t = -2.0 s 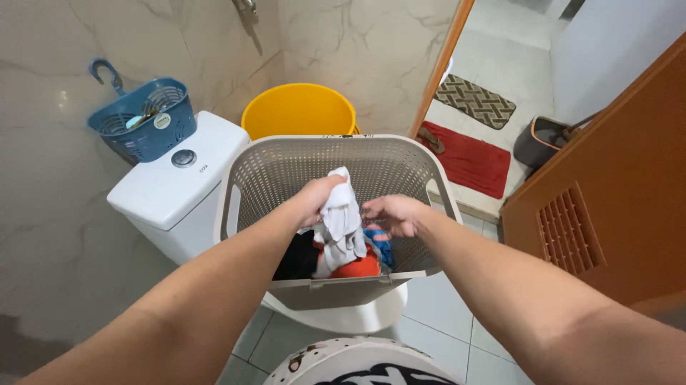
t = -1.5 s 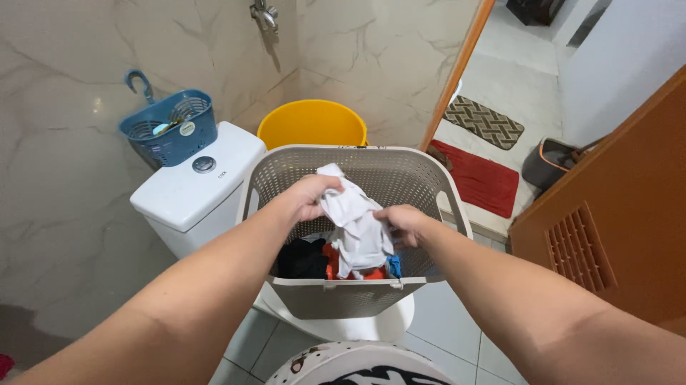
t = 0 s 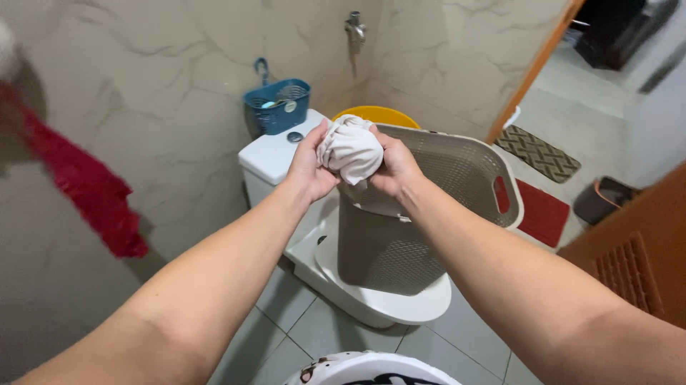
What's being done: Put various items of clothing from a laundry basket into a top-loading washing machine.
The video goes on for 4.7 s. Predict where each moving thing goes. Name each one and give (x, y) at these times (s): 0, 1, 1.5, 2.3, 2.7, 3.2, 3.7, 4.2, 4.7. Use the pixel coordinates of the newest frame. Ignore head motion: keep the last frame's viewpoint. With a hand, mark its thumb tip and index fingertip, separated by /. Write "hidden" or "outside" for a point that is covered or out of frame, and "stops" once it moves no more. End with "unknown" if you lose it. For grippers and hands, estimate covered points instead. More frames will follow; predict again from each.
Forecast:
white garment: (350, 151) (163, 240) outside outside outside outside outside outside outside
left hand: (323, 120)/(348, 124) (113, 226)/(140, 216) outside unknown
right hand: (373, 124)/(352, 126) (174, 234)/(165, 241) outside outside outside outside outside outside outside

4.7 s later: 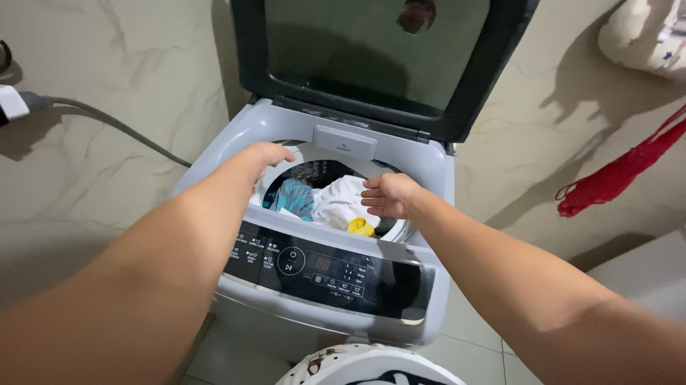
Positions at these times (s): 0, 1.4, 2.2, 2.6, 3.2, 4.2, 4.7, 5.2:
left hand: (293, 160)/(277, 161) (587, 237)/(554, 223) outside outside outside outside outside outside
right hand: (366, 182)/(363, 188) (641, 272)/(622, 270) outside outside outside outside outside outside

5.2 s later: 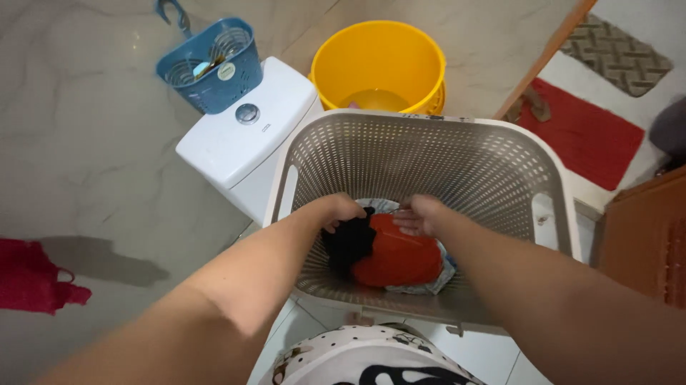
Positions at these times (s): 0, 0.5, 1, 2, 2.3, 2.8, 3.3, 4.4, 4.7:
black bra: (348, 242) (359, 231) (369, 227) (393, 184) (394, 182) (419, 177) (459, 146) (459, 118) (449, 93)
left hand: (364, 214)/(352, 211) (369, 207)/(361, 210) (386, 198)/(379, 200) (419, 181)/(399, 142) (402, 172)/(394, 165) (402, 136)/(406, 154) (420, 91)/(446, 127) (384, 70)/(412, 72) (338, 68)/(374, 57)
right hand: (404, 204)/(399, 207) (378, 229)/(380, 237) (382, 226)/(387, 231) (410, 148)/(405, 147) (419, 144)/(413, 145) (438, 165)/(425, 175) (498, 170)/(468, 183) (548, 138)/(519, 118) (547, 112)/(508, 91)

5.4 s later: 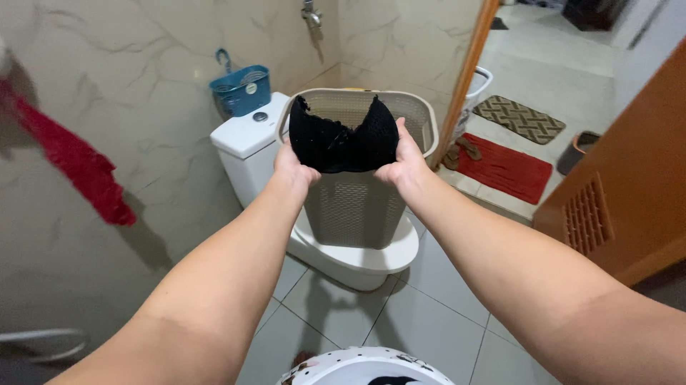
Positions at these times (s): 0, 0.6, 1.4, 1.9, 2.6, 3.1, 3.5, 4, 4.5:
black bra: (343, 141) (266, 167) outside outside outside outside outside outside outside
left hand: (290, 136)/(308, 131) (226, 154)/(240, 148) outside outside outside outside outside outside outside
right hand: (400, 114)/(368, 124) (313, 119)/(292, 140) (70, 250)/(46, 274) outside outside outside outside outside outside

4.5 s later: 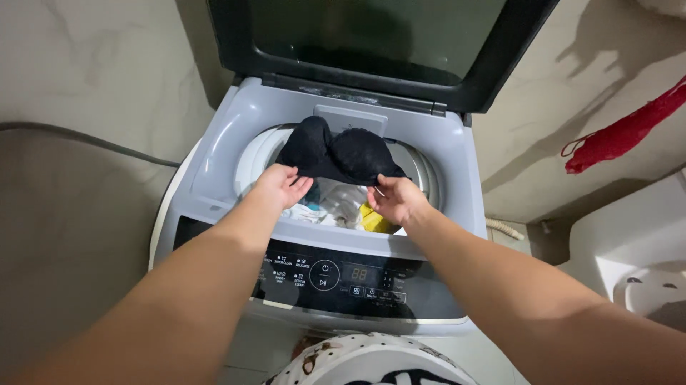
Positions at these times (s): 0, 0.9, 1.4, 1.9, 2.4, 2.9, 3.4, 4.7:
black bra: (339, 154) (337, 177) (338, 183) (340, 176) (341, 194) (341, 194) (341, 194) hidden
left hand: (294, 170)/(298, 168) (298, 188)/(300, 186) (300, 191)/(298, 190) (300, 190)/(299, 188) (303, 177)/(296, 181) (312, 177)/(299, 182) (340, 149)/(334, 157) outside
right hand: (380, 177)/(375, 180) (382, 197)/(378, 200) (382, 198)/(382, 204) (386, 196)/(383, 202) (388, 194)/(381, 198) (393, 192)/(387, 191) (410, 178)/(402, 182) outside

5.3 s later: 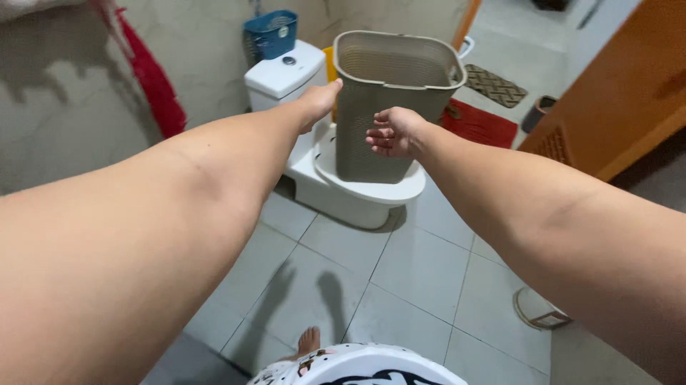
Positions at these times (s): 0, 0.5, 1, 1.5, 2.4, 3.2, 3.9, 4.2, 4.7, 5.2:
left hand: (339, 80)/(326, 92) (380, 63)/(366, 77) (403, 57)/(393, 74) (414, 59)/(400, 74) (407, 65)/(400, 87) (388, 103)/(385, 118) (380, 118)/(376, 130) (378, 123)/(373, 135) (377, 129)/(371, 140) (376, 128)/(368, 139)
right hand: (378, 116)/(375, 124) (416, 99)/(411, 106) (440, 91)/(435, 96) (450, 88)/(445, 92) (445, 88)/(441, 93) (419, 113)/(416, 117) (400, 127)/(397, 133) (391, 154)/(395, 158) (392, 162)/(398, 165) (398, 153)/(402, 156)

